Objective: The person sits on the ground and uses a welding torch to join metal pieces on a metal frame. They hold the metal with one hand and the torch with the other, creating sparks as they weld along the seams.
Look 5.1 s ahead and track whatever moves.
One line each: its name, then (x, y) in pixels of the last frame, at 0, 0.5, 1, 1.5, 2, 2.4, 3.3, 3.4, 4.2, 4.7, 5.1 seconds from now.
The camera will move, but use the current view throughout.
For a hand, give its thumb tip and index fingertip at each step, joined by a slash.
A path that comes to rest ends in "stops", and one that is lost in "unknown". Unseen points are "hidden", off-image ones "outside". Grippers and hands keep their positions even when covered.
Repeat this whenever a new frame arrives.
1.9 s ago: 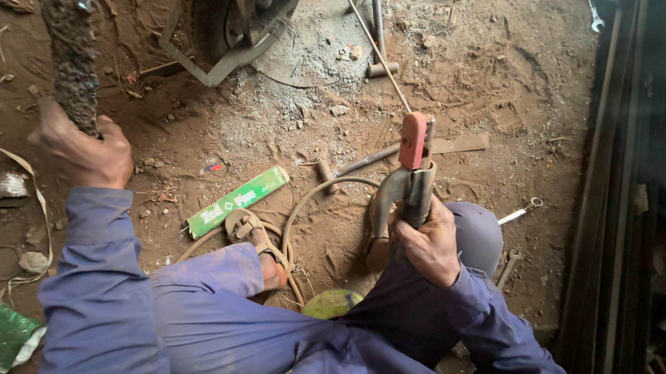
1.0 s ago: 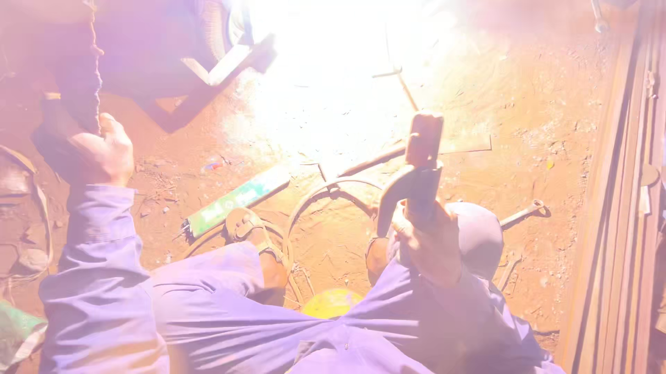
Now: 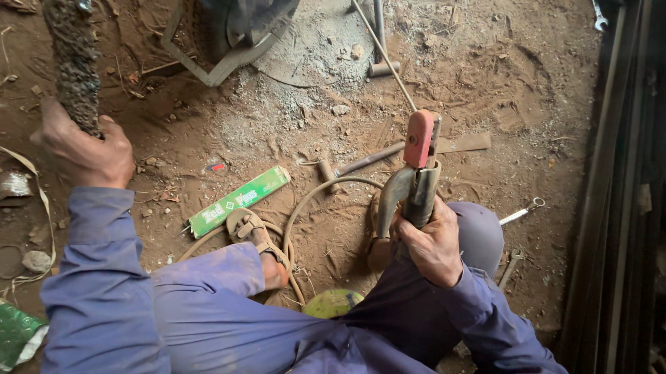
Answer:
left hand: (96, 134)/(78, 121) (94, 132)/(79, 121) (91, 133)/(80, 120) (97, 124)/(52, 102) (95, 135)/(73, 115) (93, 131)/(79, 118) (93, 129)/(60, 107) (94, 131)/(57, 107) (94, 133)/(76, 118) (90, 130)/(82, 124) (96, 118)/(56, 111)

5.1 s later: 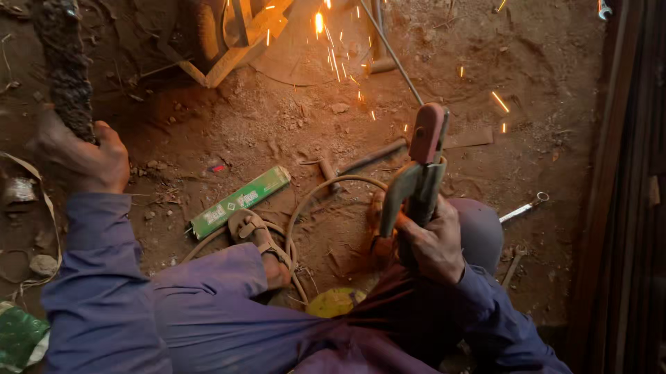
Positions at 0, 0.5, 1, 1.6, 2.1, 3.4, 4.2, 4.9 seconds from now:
left hand: (93, 123)/(52, 117) (94, 140)/(74, 127) (90, 139)/(74, 124) (87, 139)/(78, 127) (92, 138)/(75, 123) (86, 129)/(75, 124) (92, 137)/(75, 123) (88, 136)/(80, 129)

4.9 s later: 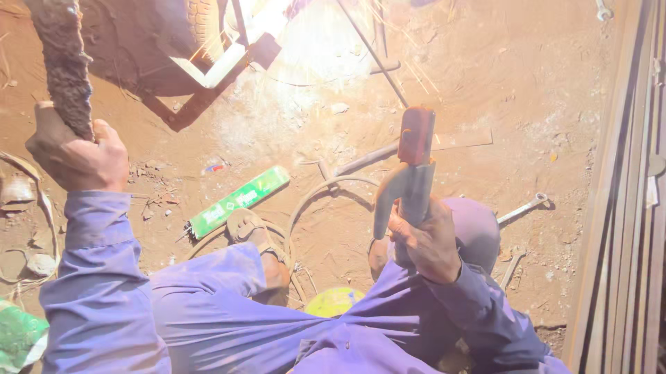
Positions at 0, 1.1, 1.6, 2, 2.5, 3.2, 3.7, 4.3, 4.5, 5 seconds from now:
welding electrode holder with red jaw and rod: (414, 169) (419, 179) (418, 179) (413, 181) (406, 181) (397, 181) (397, 183) (398, 181) (397, 181) (392, 183)
left hand: (87, 135)/(79, 128) (85, 136)/(71, 124) (85, 132)/(47, 114) (91, 129)/(64, 110) (115, 126)/(68, 100) (111, 120)/(76, 107) (112, 117)/(84, 116) (119, 119)/(92, 114) (116, 118)/(92, 114) (121, 116)/(90, 111)
right hand: (387, 216)/(394, 208) (402, 225)/(400, 203) (407, 228)/(402, 204) (404, 228)/(399, 204) (402, 226)/(395, 205) (398, 220)/(391, 201) (397, 217)/(391, 200) (398, 215)/(394, 204) (397, 214)/(393, 205) (392, 213)/(390, 202)

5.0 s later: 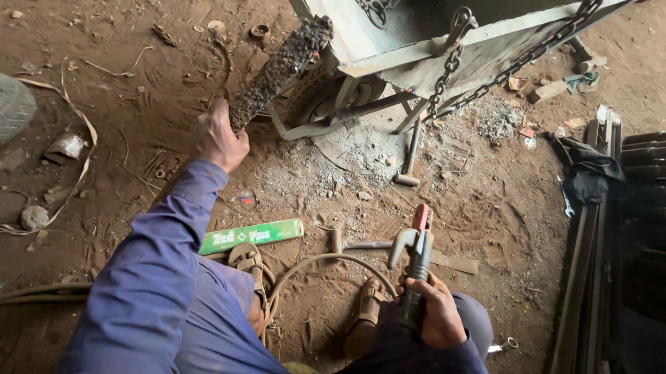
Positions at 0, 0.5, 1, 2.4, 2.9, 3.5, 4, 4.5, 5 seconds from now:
left hand: (241, 126)/(227, 114) (241, 127)/(224, 114) (240, 127)/(224, 114) (240, 126)/(232, 114) (233, 127)/(221, 116) (230, 123)/(223, 116) (229, 123)/(223, 114) (225, 122)/(217, 114) (224, 121)/(211, 116)

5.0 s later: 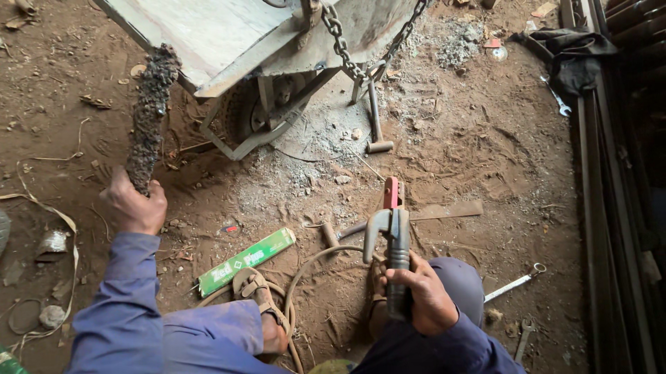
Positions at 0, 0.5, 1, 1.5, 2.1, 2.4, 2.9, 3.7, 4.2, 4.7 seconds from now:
left hand: (151, 179)/(135, 180) (159, 175)/(143, 165) (139, 190)/(134, 198) (128, 198)/(123, 203) (136, 191)/(127, 198) (132, 195)/(123, 198) (142, 186)/(118, 169) (152, 182)/(135, 177) (151, 179)/(142, 179) (157, 179)/(139, 172)

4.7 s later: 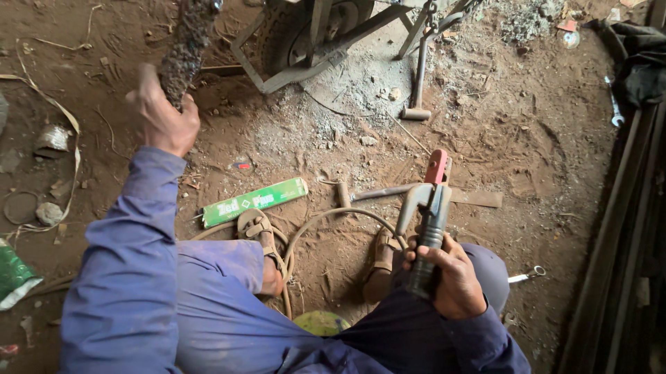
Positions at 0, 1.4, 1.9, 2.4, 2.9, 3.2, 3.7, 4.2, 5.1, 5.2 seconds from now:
welding electrode holder with red jaw and rod: (433, 212) (471, 216) (585, 228) outside (614, 128) outside outside outside outside outside
left hand: (184, 94)/(165, 81) (379, 263)/(379, 240) (362, 192)/(352, 164) outside outside outside outside outside outside outside
right hand: (421, 250)/(419, 232) (444, 228)/(452, 228) (552, 244)/(551, 235) (655, 185)/(617, 181) (581, 133)/(572, 150) (662, 113)/(633, 126) outside outside outside outside

